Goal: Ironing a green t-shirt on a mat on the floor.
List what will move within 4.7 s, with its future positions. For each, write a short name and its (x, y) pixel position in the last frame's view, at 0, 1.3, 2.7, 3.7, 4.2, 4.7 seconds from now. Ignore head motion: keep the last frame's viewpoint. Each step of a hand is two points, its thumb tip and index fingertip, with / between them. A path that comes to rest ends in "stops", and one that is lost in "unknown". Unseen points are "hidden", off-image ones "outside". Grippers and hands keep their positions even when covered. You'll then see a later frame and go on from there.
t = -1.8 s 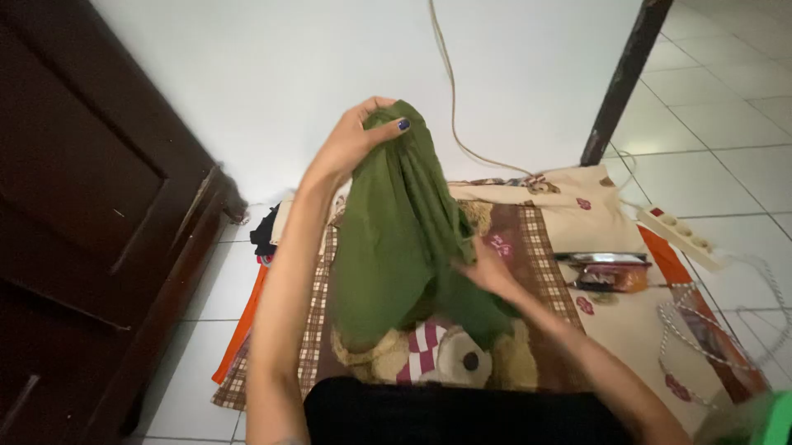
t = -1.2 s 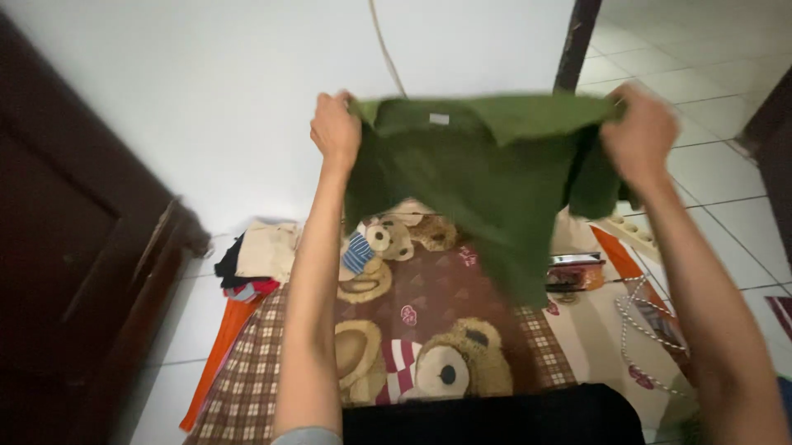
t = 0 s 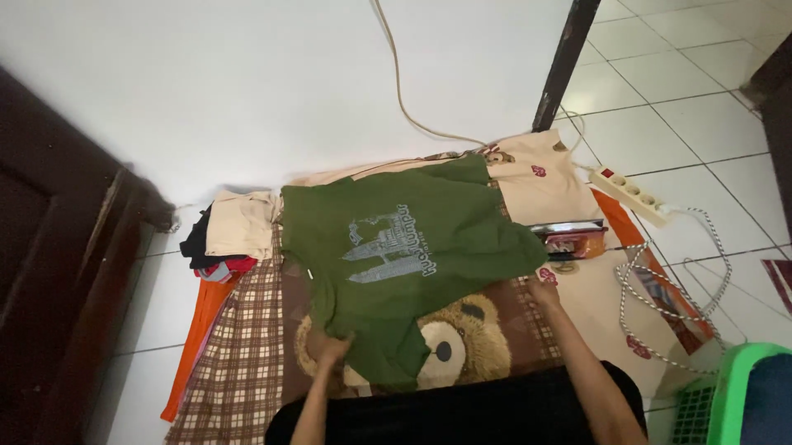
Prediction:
green printed t-shirt: (402, 247) (447, 289) (412, 258) (422, 273) (414, 269) (414, 269)
corded clothes iron: (570, 240) (570, 240) (570, 240) (570, 240) (570, 240) (558, 258)
left hand: (361, 330)/(335, 335) outside/(381, 438) (293, 346)/(283, 332) (298, 309)/(293, 309) (297, 330)/(290, 327) (293, 340)/(289, 345)
right hand: (525, 279)/(526, 281) (656, 372)/(632, 351) (554, 276)/(567, 273) (498, 302)/(508, 276) (558, 267)/(558, 249) (543, 238)/(566, 235)

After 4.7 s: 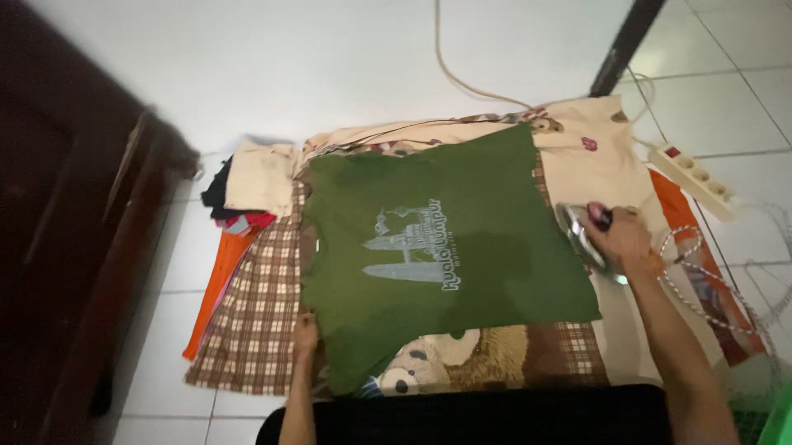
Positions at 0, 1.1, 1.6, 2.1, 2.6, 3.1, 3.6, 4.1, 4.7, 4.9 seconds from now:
corded clothes iron: (594, 241) (447, 313) (365, 279) (346, 288) (336, 290) (342, 308) (364, 308) (517, 296) (434, 301) (473, 283)
left hand: (312, 303)/(309, 307) (309, 280)/(298, 284) (302, 277)/(303, 284) (316, 313)/(315, 310) (326, 330)/(328, 330) (329, 348)/(331, 352) (322, 347)/(327, 351) (348, 322)/(346, 317) (400, 331)/(399, 332) (406, 305)/(401, 303)
right hand: (581, 219)/(607, 217) (426, 318)/(430, 293) (341, 282)/(352, 263) (325, 299)/(330, 274) (312, 297)/(319, 277) (318, 322)/(325, 300) (336, 318)/(351, 301) (487, 295)/(501, 279) (410, 300)/(419, 282) (449, 274)/(463, 263)

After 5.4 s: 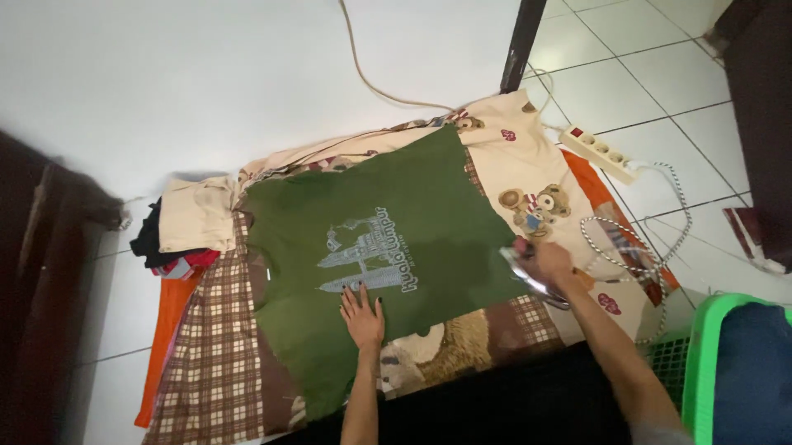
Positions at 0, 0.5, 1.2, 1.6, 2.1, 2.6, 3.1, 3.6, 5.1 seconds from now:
green printed t-shirt: (387, 251) (387, 251) (387, 251) (387, 251) (387, 251) (387, 251) (387, 251) (387, 251) (367, 185)
corded clothes iron: (541, 272) (392, 282) (321, 273) (397, 280) (490, 274) (445, 216) (466, 261) (476, 248) (583, 240)
left hand: (377, 296)/(361, 280) (324, 312)/(296, 307) (315, 317)/(292, 309) (314, 314)/(289, 309) (381, 286)/(366, 270) (382, 286)/(367, 270) (381, 287)/(367, 269) (379, 285)/(365, 268) (213, 196)/(216, 218)
right hand: (510, 253)/(526, 246) (390, 301)/(388, 282) (340, 288)/(348, 268) (402, 283)/(404, 271) (479, 280)/(479, 265) (435, 211)/(449, 203) (452, 262)/(464, 249) (466, 242)/(472, 238) (500, 126)/(499, 131)

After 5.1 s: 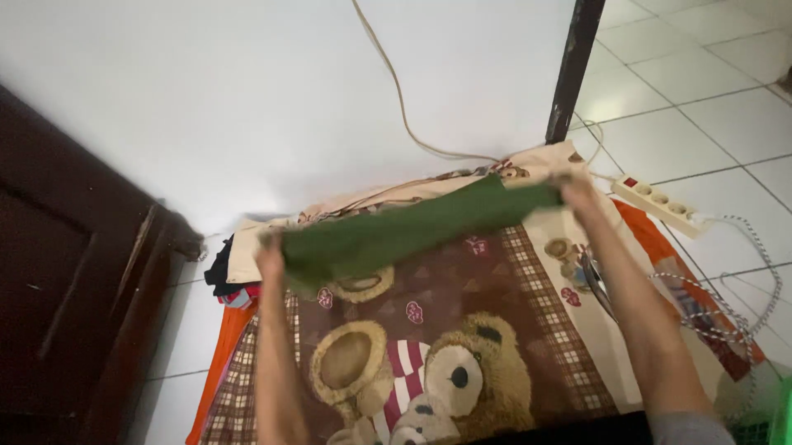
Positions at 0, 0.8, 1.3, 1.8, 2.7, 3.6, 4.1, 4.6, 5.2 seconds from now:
green printed t-shirt: (415, 229) (449, 269) (459, 321) (463, 333) (456, 321) (456, 318) (453, 315) (451, 312) (451, 308)
corded clothes iron: (601, 282) (601, 282) (601, 282) (649, 285) (531, 237) (526, 250) (526, 266) (526, 266) (520, 234)
left hand: (278, 231)/(278, 250) (312, 333)/(307, 327) (339, 409)/(337, 409) (425, 363)/(419, 341) (352, 235)/(323, 238) (388, 226)/(385, 224) (393, 242)/(391, 240) (388, 247)/(383, 233) (411, 271)/(401, 252)
right hand: (550, 178)/(550, 182) (618, 272)/(623, 268) (624, 361)/(615, 350) (614, 270)/(633, 260) (514, 240)/(521, 229) (504, 248)/(511, 236) (525, 211)/(520, 204) (517, 216)/(524, 204) (498, 227)/(503, 214)

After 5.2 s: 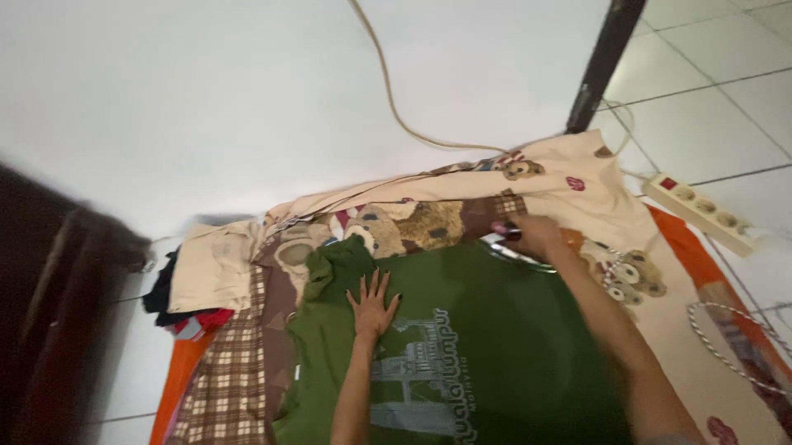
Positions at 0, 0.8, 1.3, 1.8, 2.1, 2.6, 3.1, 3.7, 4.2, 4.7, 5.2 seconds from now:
corded clothes iron: (530, 247) (431, 250) (533, 243) (496, 276) (426, 263) (412, 279) (364, 301) (342, 294) (329, 307) (456, 261) (491, 269)
left hand: (398, 295)/(386, 271) (309, 317)/(286, 306) (277, 309)/(279, 307) (285, 319)/(283, 317) (283, 317)/(283, 311) (323, 293)/(301, 279) (326, 265)/(318, 255) (286, 320)/(287, 321) (290, 336)/(303, 353) (304, 393)/(296, 374) (374, 337)/(359, 315)
right hand: (504, 244)/(510, 226) (405, 258)/(413, 239) (497, 240)/(513, 224) (468, 288)/(471, 259) (392, 271)/(393, 245) (379, 295)/(389, 275) (338, 315)/(333, 289) (310, 305)/(309, 279) (297, 317)/(297, 290) (426, 260)/(425, 238) (460, 269)/(470, 248)

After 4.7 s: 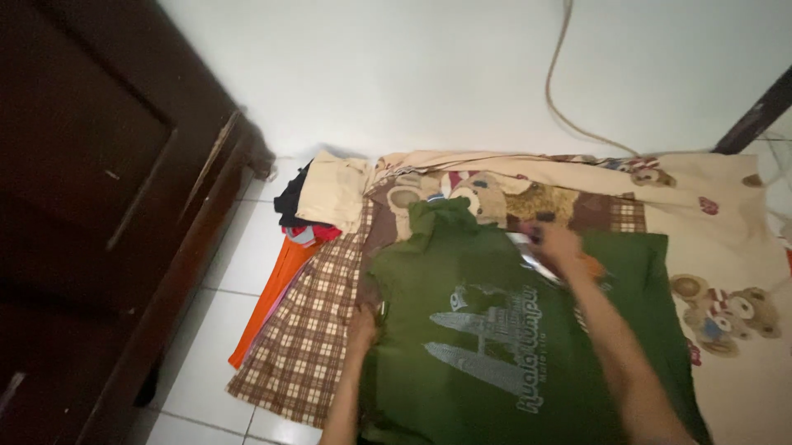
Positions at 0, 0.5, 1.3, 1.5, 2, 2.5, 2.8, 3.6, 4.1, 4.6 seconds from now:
corded clothes iron: (552, 256) (589, 274) (541, 258) (615, 269) (608, 336) (662, 278) (619, 340) (517, 285) (665, 377) (576, 294)
left hand: (377, 328)/(372, 310) (456, 300)/(446, 277) (457, 300)/(447, 278) (459, 301)/(449, 279) (458, 303)/(449, 279) (455, 301)/(445, 278) (457, 305)/(447, 281) (378, 324)/(359, 313) (389, 310)/(378, 295) (467, 310)/(456, 287)
right hand: (526, 246)/(530, 225) (560, 264)/(575, 248) (517, 244)/(525, 227) (592, 244)/(599, 232) (587, 307)/(602, 305) (645, 253)/(670, 248) (587, 314)/(603, 313) (490, 276)/(504, 263) (629, 355)/(650, 346) (544, 291)/(556, 275)

